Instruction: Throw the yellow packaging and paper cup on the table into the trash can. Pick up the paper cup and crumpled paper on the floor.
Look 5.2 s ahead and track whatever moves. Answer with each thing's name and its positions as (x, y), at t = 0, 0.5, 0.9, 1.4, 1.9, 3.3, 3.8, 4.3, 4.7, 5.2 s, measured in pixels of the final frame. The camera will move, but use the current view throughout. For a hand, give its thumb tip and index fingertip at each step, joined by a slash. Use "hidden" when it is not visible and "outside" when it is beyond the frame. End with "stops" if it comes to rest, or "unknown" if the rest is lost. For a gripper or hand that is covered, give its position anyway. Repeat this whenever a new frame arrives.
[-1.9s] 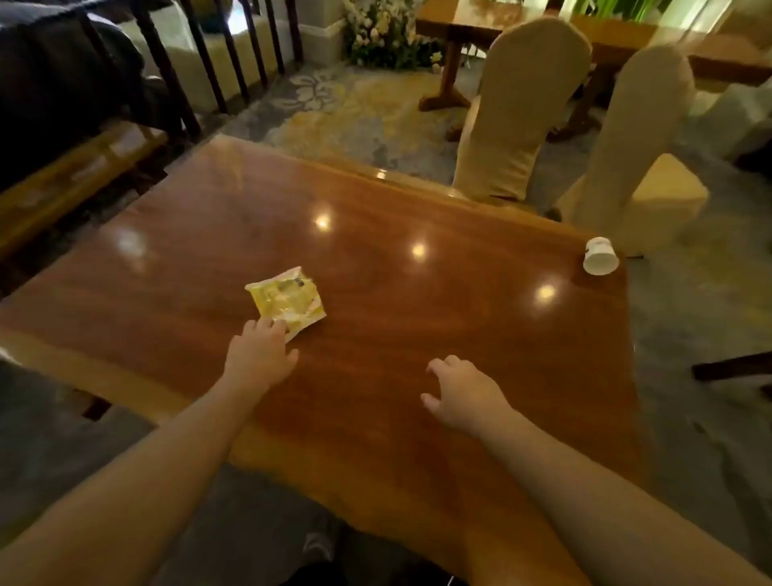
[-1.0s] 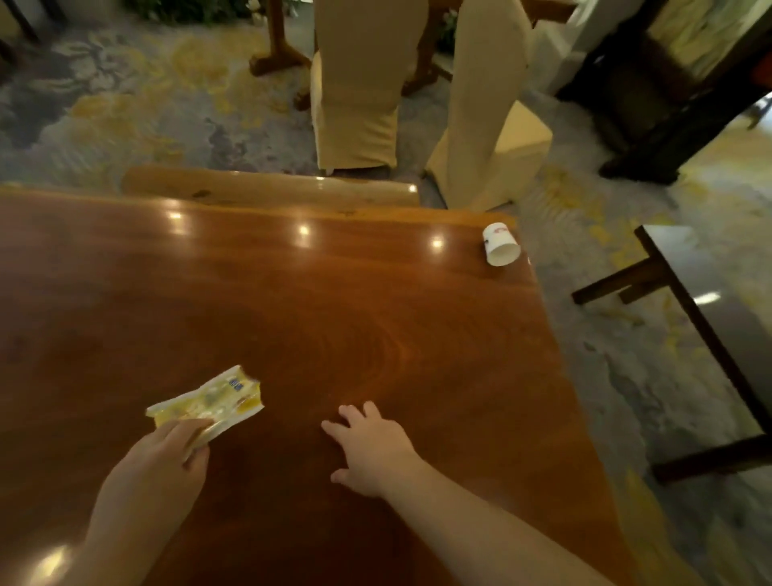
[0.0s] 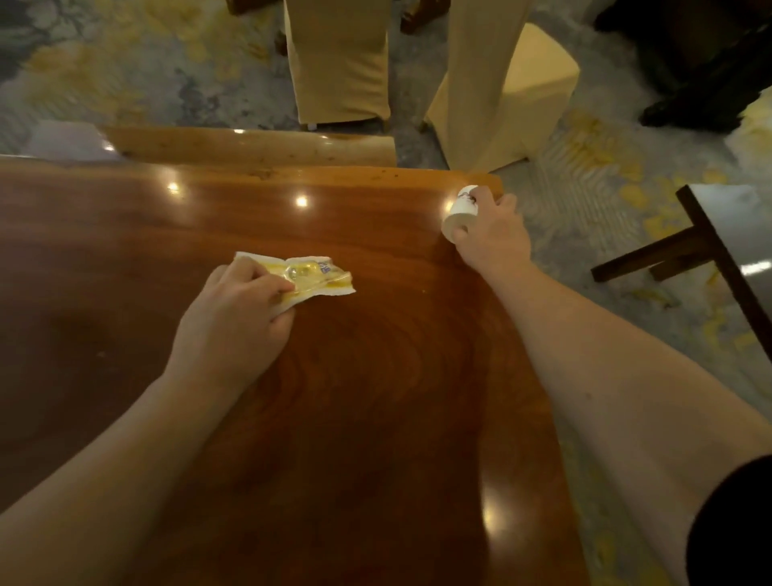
yellow plastic packaging: (302, 277) (237, 424) outside hidden hidden outside outside hidden hidden hidden
white paper cup: (463, 214) (410, 302) outside hidden outside outside hidden hidden hidden hidden
left hand: (282, 308)/(285, 286) (210, 425)/(224, 398) outside unknown
right hand: (457, 229)/(473, 200) (387, 326)/(414, 284) outside unknown

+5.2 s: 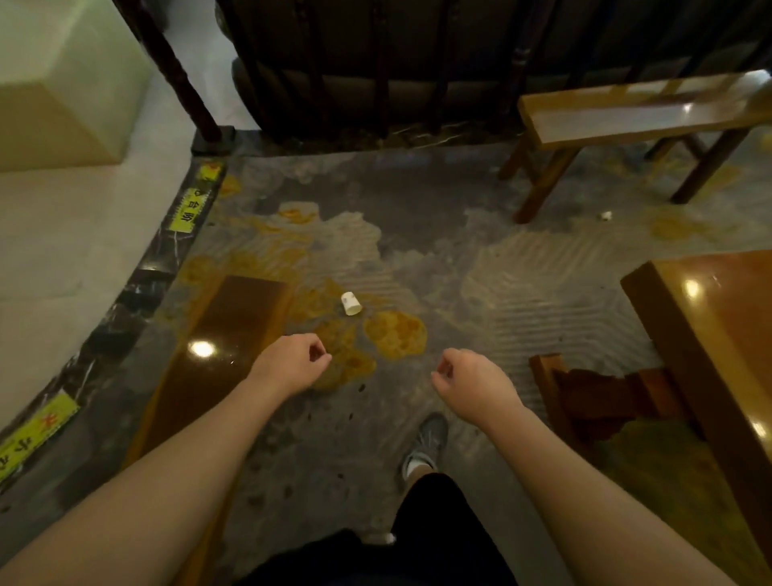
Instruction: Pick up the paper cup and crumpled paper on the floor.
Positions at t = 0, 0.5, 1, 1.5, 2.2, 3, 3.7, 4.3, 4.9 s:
white paper cup: (351, 303) (351, 303) (357, 303) (368, 288) (457, 172) (643, 121) (598, 198) (609, 191) (762, 79)
crumpled white paper: (607, 216) (607, 216) (607, 216) (607, 216) (607, 216) (607, 216) (607, 216) (668, 176) outside
left hand: (334, 356)/(326, 360) (361, 290)/(358, 291) (355, 310)/(353, 297) (364, 278)/(367, 280) (451, 168)/(452, 167) (640, 116)/(639, 118) (593, 195)/(594, 192) (604, 187)/(604, 187) (763, 73)/(763, 77)
right hand: (430, 374)/(441, 375) (436, 299)/(440, 303) (403, 313)/(411, 291) (414, 319)/(413, 296) (496, 204)/(498, 211) (653, 168)/(660, 175) (614, 216)/(614, 210) (625, 210)/(620, 209) outside

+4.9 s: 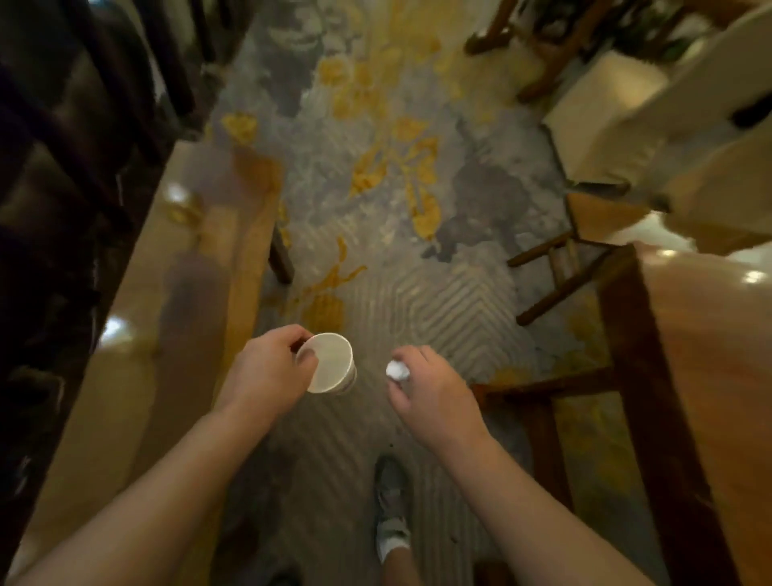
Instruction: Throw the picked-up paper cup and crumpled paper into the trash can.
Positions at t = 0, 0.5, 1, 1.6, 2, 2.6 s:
white paper cup: (328, 364) outside hidden outside outside outside
crumpled white paper: (397, 371) outside hidden hidden outside outside
left hand: (311, 349)/(316, 349) outside unknown
right hand: (392, 380)/(394, 361) outside unknown

